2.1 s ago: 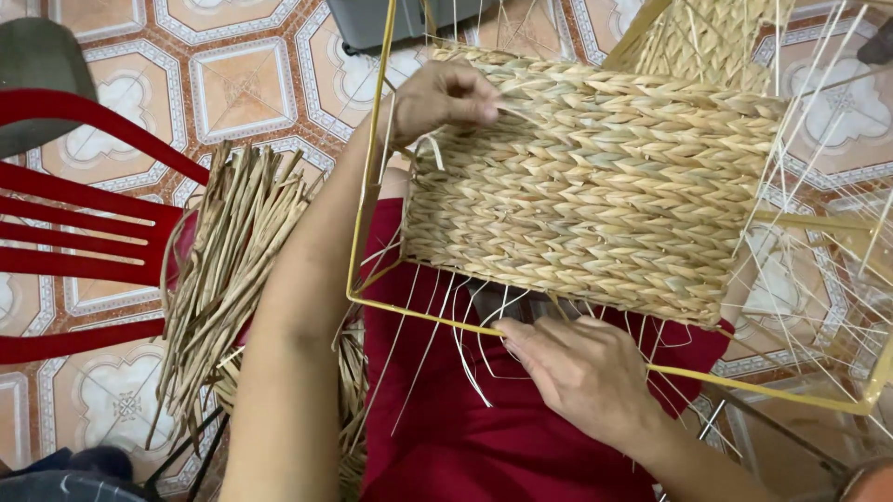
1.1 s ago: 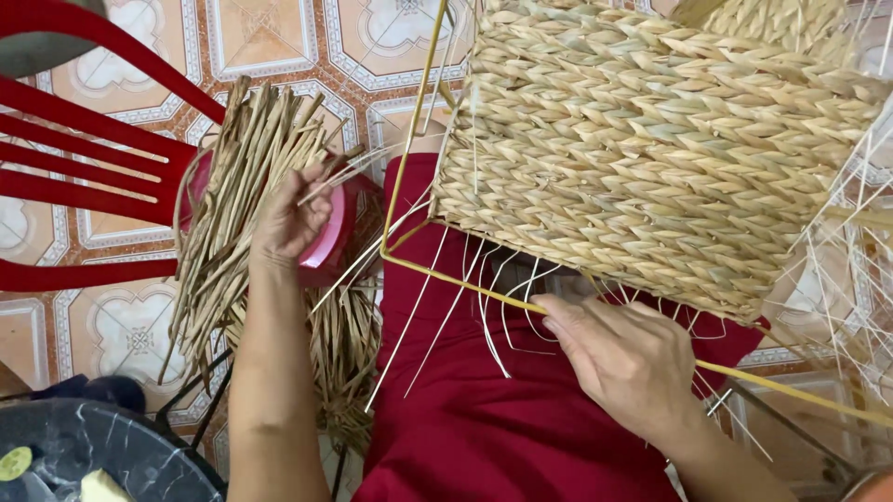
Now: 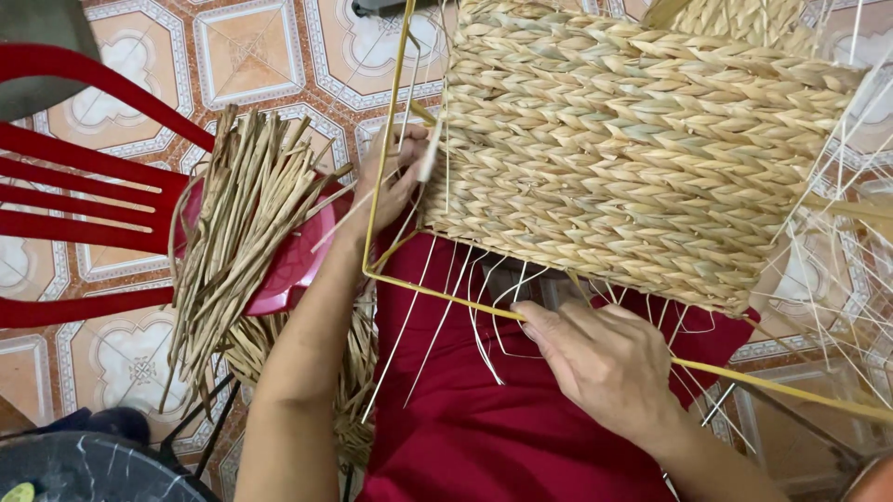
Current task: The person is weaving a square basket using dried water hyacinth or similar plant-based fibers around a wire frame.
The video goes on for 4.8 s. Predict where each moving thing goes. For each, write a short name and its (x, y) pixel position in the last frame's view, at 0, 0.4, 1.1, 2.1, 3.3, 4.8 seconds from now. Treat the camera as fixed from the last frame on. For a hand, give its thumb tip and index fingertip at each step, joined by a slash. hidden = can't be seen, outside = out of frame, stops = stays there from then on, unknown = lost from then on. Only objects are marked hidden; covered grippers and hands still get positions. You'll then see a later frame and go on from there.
wire-frame basket with woven base: (628, 153) (623, 156) (628, 151) (657, 150) (640, 145) (647, 130)
left hand: (429, 165)/(425, 152) (423, 207)/(422, 181) (506, 222)/(522, 190) (389, 191)/(398, 119) (368, 212)/(375, 136) (365, 222)/(356, 154)
right hand: (532, 330)/(524, 301) (529, 321)/(523, 294) (529, 327)/(529, 302) (769, 414)/(739, 423) (796, 338)/(774, 318) (847, 187)/outside

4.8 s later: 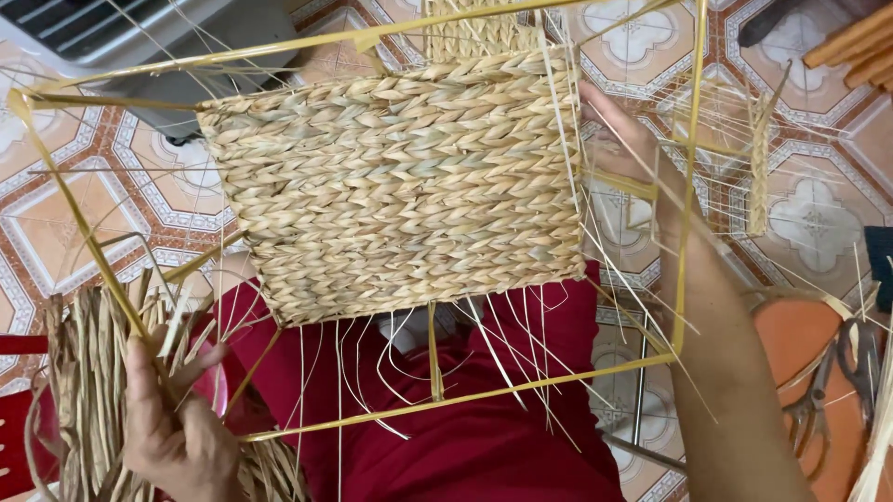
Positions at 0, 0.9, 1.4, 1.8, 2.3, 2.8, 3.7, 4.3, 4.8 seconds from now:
wire-frame basket with woven base: (405, 188) (407, 187) (401, 180) (409, 200) (418, 205) (416, 213) (411, 228) (411, 287) (429, 273)
left hand: (190, 392)/(135, 343) (192, 398)/(136, 345) (189, 403)/(127, 346) (185, 395)/(130, 344) (185, 399)/(129, 346) (185, 394)/(135, 334) (179, 331)/(143, 261) (219, 244)/(216, 197) (206, 184)/(195, 174)
right hand: (591, 151)/(589, 88) (590, 86)/(588, 50) (590, 64)/(660, 10) (623, 83)/(642, 67) (599, 136)/(585, 141) (569, 177)/(541, 161) (700, 219)/(675, 211) (637, 193)/(608, 200) (599, 130)/(571, 150)

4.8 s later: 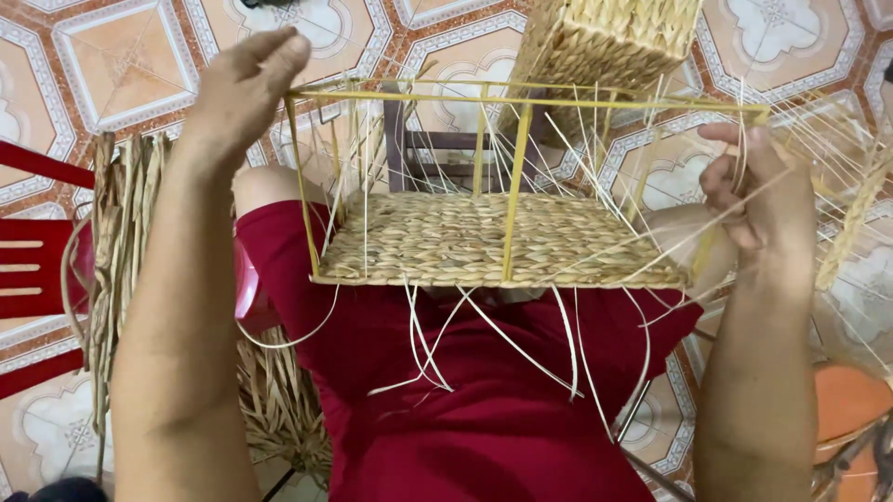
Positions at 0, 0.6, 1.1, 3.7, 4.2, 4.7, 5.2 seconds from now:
wire-frame basket with woven base: (500, 223) (515, 157) (511, 146) (511, 178) stops
left hand: (300, 49)/(284, 33) (112, 221)/(125, 220) (320, 166)/(304, 135) (99, 250)/(103, 258) (116, 286)/(101, 288) (101, 254)/(88, 243) (184, 250)/(170, 253)
right hand: (761, 123)/(709, 137) (742, 30)/(709, 42) (716, 18)/(684, 35) (583, 333)/(570, 324) (468, 293)/(455, 284) (458, 293)/(444, 284) (460, 293)/(447, 284)

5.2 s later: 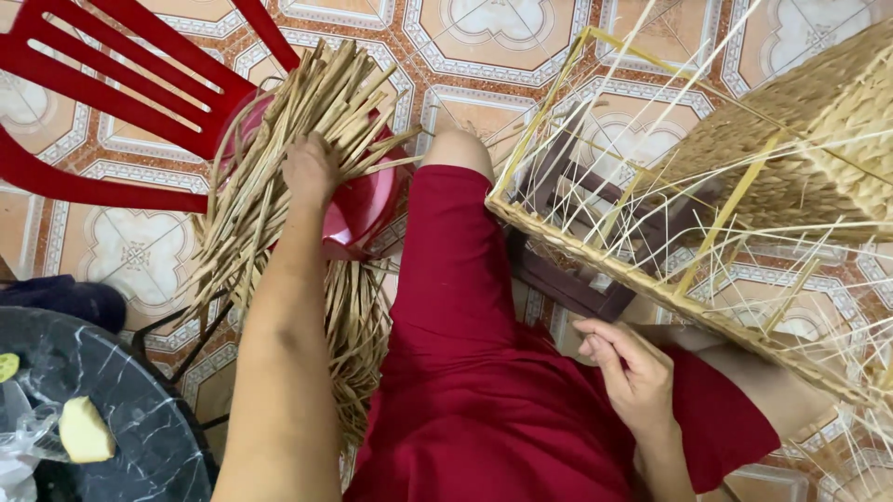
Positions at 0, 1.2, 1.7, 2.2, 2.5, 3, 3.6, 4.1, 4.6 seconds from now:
wire-frame basket with woven base: (687, 254) (687, 254) (687, 254) (700, 263) (702, 267) (704, 272) (705, 272) (705, 272) (715, 269)
dried water hyacinth strand: hidden (623, 271) (663, 285) (607, 281) (563, 275) (537, 260) (533, 240) (553, 254) (587, 252)
left hand: (335, 151)/(322, 148) (556, 186)/(580, 184) (483, 186)/(486, 174) (497, 189)/(500, 184) (498, 186)/(508, 189) (533, 201)/(524, 185) (451, 163)/(446, 148) (540, 269)/(539, 255) (569, 256)/(586, 231)
right hand: (593, 336)/(585, 322) (676, 349)/(651, 327) (711, 341)/(690, 311) (629, 345)/(623, 304) (571, 336)/(573, 293) (533, 304)/(525, 274) (558, 277)/(556, 247) (570, 303)/(581, 266) (609, 265)/(614, 247)

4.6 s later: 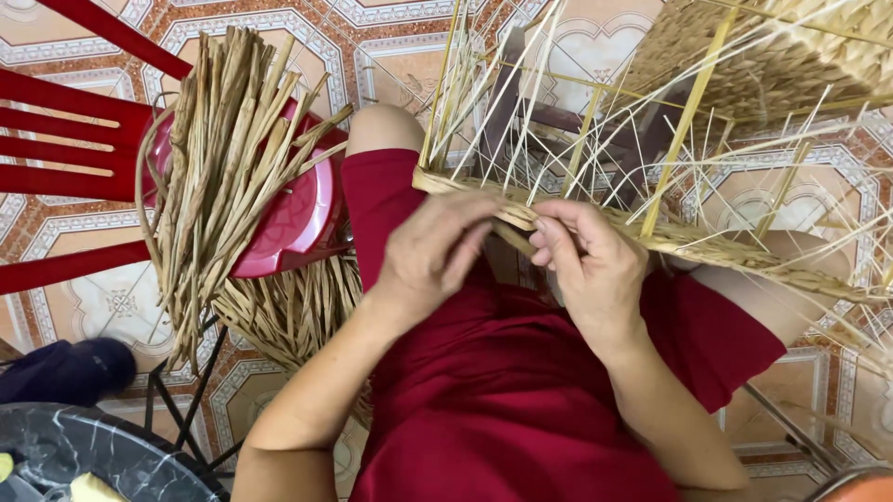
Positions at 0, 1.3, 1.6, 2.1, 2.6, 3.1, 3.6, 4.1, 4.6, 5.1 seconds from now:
wire-frame basket with woven base: (649, 202) (641, 201) (635, 200) (640, 201) (639, 199) (664, 187) (652, 189) (641, 195) (650, 197) (650, 202)
dried water hyacinth strand: (509, 216) (451, 191) (426, 206) (473, 220) (481, 224) (507, 194) (551, 194) (540, 217) (503, 207) (517, 265)
left hand: (490, 226)/(494, 198) (420, 177)/(410, 168) (418, 166)/(415, 157) (444, 183)/(460, 171) (440, 170)/(448, 160) (446, 181)/(446, 166) (470, 177)/(468, 171) (485, 206)/(477, 173) (490, 211)/(494, 189) (483, 194)/(480, 180)
right hand: (541, 221)/(542, 201) (496, 205)/(478, 178) (447, 212)/(426, 191) (522, 220)/(530, 209) (514, 266)/(518, 243) (498, 202)/(489, 166) (509, 196)/(510, 166) (546, 250)/(543, 233) (525, 221)/(526, 207) (538, 223)/(526, 200)

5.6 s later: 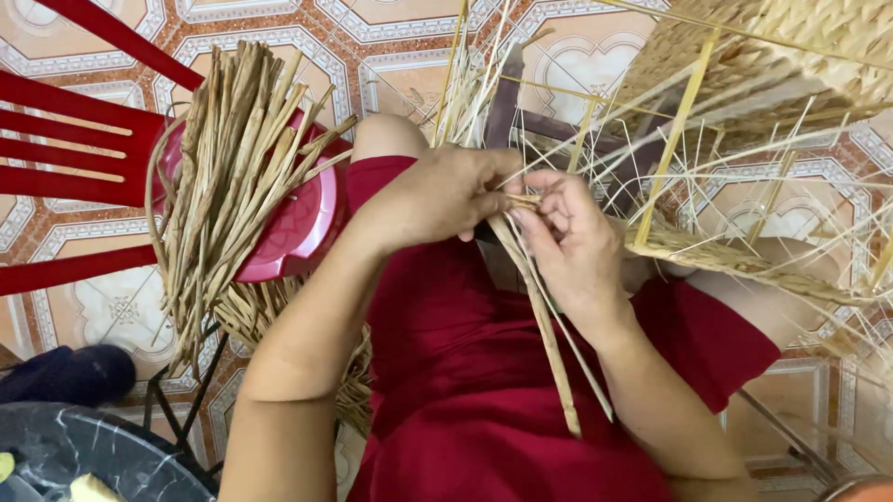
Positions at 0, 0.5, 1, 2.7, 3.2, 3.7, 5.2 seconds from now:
wire-frame basket with woven base: (645, 209) (641, 216) (637, 211) (663, 201) (650, 193) (650, 196) (658, 198)
dried water hyacinth strand: (533, 286) (539, 280) (532, 267) (552, 279) (536, 270) (539, 285) hidden
dried water hyacinth strand: hidden hidden hidden hidden (693, 297) (674, 292) (576, 311)
left hand: (507, 203)/(504, 197) (521, 184)/(516, 184) (297, 184)/(273, 172) (521, 187)/(520, 168) (498, 203)/(497, 192) (498, 209)/(495, 203) (528, 177)/(527, 176)
right hand: (521, 210)/(527, 188) (528, 224)/(542, 226) (606, 263)/(608, 237) (740, 379)/(741, 357) (536, 201)/(543, 186) (510, 198)/(526, 189) (541, 209)/(534, 189)

